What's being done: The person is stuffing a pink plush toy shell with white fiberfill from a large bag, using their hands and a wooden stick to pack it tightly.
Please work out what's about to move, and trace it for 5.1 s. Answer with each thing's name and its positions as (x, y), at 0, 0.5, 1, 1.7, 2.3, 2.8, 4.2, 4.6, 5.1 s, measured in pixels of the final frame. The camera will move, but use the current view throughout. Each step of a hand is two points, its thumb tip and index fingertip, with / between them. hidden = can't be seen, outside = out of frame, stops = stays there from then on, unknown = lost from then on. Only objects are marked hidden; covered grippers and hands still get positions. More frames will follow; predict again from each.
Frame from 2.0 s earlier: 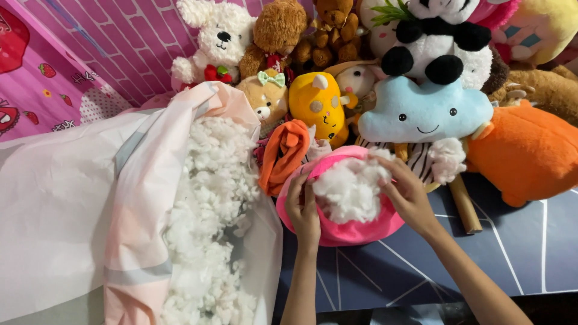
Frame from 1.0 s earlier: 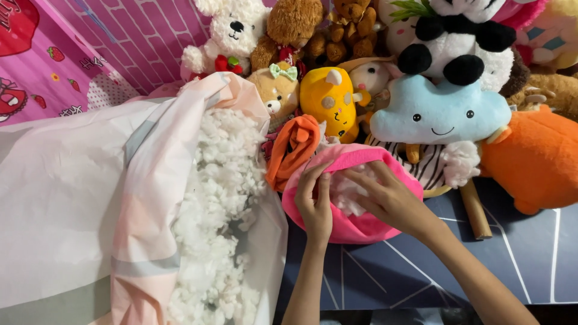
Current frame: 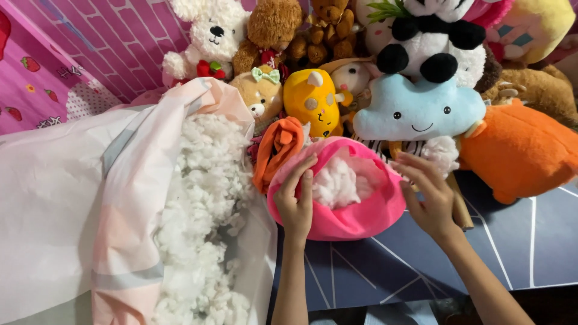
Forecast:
wooden stick: (460, 204) (460, 204) (460, 204) (460, 204) (460, 204) (460, 204) (380, 176) (368, 176) (428, 193)
small white fiberfill clump: (440, 153) (437, 150) (417, 156) (313, 184) hidden hidden hidden hidden hidden
left hand: (308, 170)/(316, 160) (310, 176)/(318, 164) (319, 180)/(317, 163) (302, 185)/(295, 154) (293, 185)/(298, 166) (307, 183)/(301, 161) (297, 214)/(301, 195) (300, 222)/(308, 213) (319, 217)/(317, 200)
right hand: (399, 179)/(392, 164) (425, 161)/(424, 140) (422, 162)/(417, 145) (317, 192)/(306, 170) (308, 200)/(294, 188) (395, 201)/(393, 173) (433, 174)/(420, 188) (369, 171)/(369, 183) (514, 193)/(504, 210)

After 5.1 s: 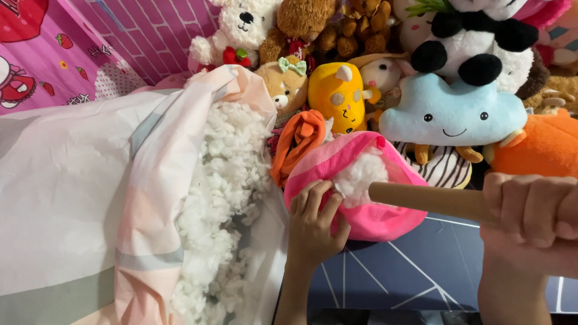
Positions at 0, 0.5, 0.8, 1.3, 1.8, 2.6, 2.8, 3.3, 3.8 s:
wooden stick: (465, 204) (387, 190) (384, 187) (404, 193) (381, 188) (413, 173) (393, 171) (366, 188) (367, 188)
left hand: (340, 216)/(340, 200) (337, 203)/(335, 198) (337, 200)/(337, 195) (333, 199)/(330, 201) (334, 198)/(330, 194) (327, 176)/(321, 168) (322, 177)/(320, 178) (320, 183)/(320, 193) (328, 183)/(328, 195)
right hand: (577, 216)/(558, 233) (425, 176)/(414, 194) (408, 165)/(401, 185) (482, 179)/(457, 198) (438, 161)/(422, 179) (485, 164)/(461, 180) (449, 159)/(431, 174) (386, 178)/(376, 192) (407, 183)/(392, 192)

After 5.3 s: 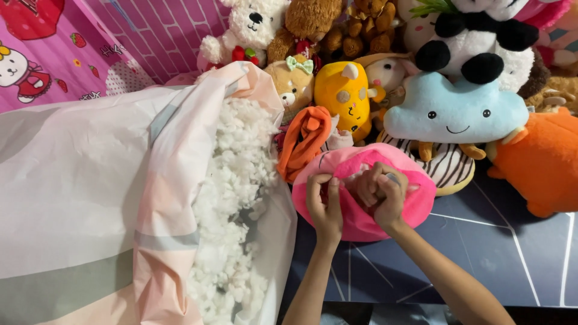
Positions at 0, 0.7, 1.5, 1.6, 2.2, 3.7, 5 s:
wooden stick: (372, 182) (425, 185) (396, 173) (403, 179) (401, 179) (401, 184) (395, 184)
left hand: (331, 176)/(337, 183) (334, 176)/(334, 174) (324, 179)/(333, 182) (324, 179)/(334, 182) (325, 180)/(334, 172) (330, 179)/(336, 166) (323, 181)/(335, 179)
right hand: (379, 178)/(373, 192) (507, 199)/(475, 205) (444, 175)/(428, 183) (465, 182)/(448, 190) (464, 172)/(448, 187) (465, 171)/(444, 185) (449, 178)/(428, 187)

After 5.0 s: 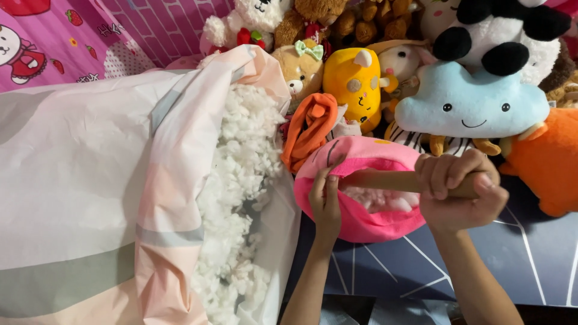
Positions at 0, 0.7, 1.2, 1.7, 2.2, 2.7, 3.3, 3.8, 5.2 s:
wooden stick: (409, 181) (391, 167) (379, 173) (395, 170) (397, 183) (420, 180) (444, 194) (450, 183) (390, 164)
left hand: (331, 174)/(343, 173) (344, 173)/(357, 181) (336, 176)/(350, 171) (331, 174)/(344, 177) (331, 174)/(342, 178) (333, 176)/(341, 171) (343, 180)/(340, 179) (354, 183)/(363, 156) (345, 186)/(347, 155)
right hand: (470, 178)/(445, 186) (416, 153)/(401, 166) (408, 160)/(394, 172) (452, 148)/(435, 162) (454, 167)/(435, 179) (493, 165)/(469, 182) (510, 197)/(484, 209) (500, 200)/(477, 206) (407, 155)/(402, 166)

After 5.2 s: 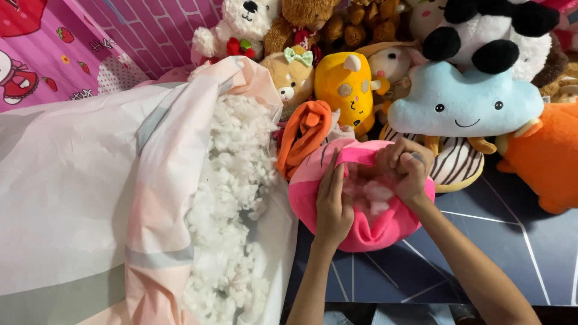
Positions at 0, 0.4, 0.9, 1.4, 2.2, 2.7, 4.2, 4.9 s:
wooden stick: (385, 167) (381, 165) (429, 194) (459, 201) (389, 186) (382, 197) (407, 194) (425, 148)
left hand: (341, 190)/(341, 159) (343, 192)/(344, 159) (349, 205)/(348, 159) (351, 211)/(346, 159) (352, 204)/(345, 158) stops
right hand: (401, 158)/(397, 168) (411, 158)/(397, 170) (487, 184)/(466, 200) outside/(525, 221) (404, 179)/(401, 191) (397, 194)/(393, 207) (459, 205)/(438, 209) (473, 135)/(455, 146)

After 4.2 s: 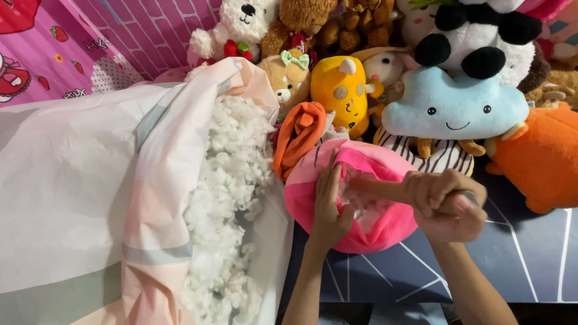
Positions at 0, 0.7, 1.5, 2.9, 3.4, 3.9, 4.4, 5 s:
wooden stick: (403, 192) (419, 148) (431, 188) (426, 186) (414, 177) (398, 168) (391, 170) (409, 181)
right hand: (452, 201)/(432, 207) (465, 135)/(447, 147) (468, 193)/(446, 204) (457, 190)/(447, 203) (451, 181)/(432, 188) (424, 171)/(405, 176) (419, 177)/(402, 183) (420, 176)/(415, 189)

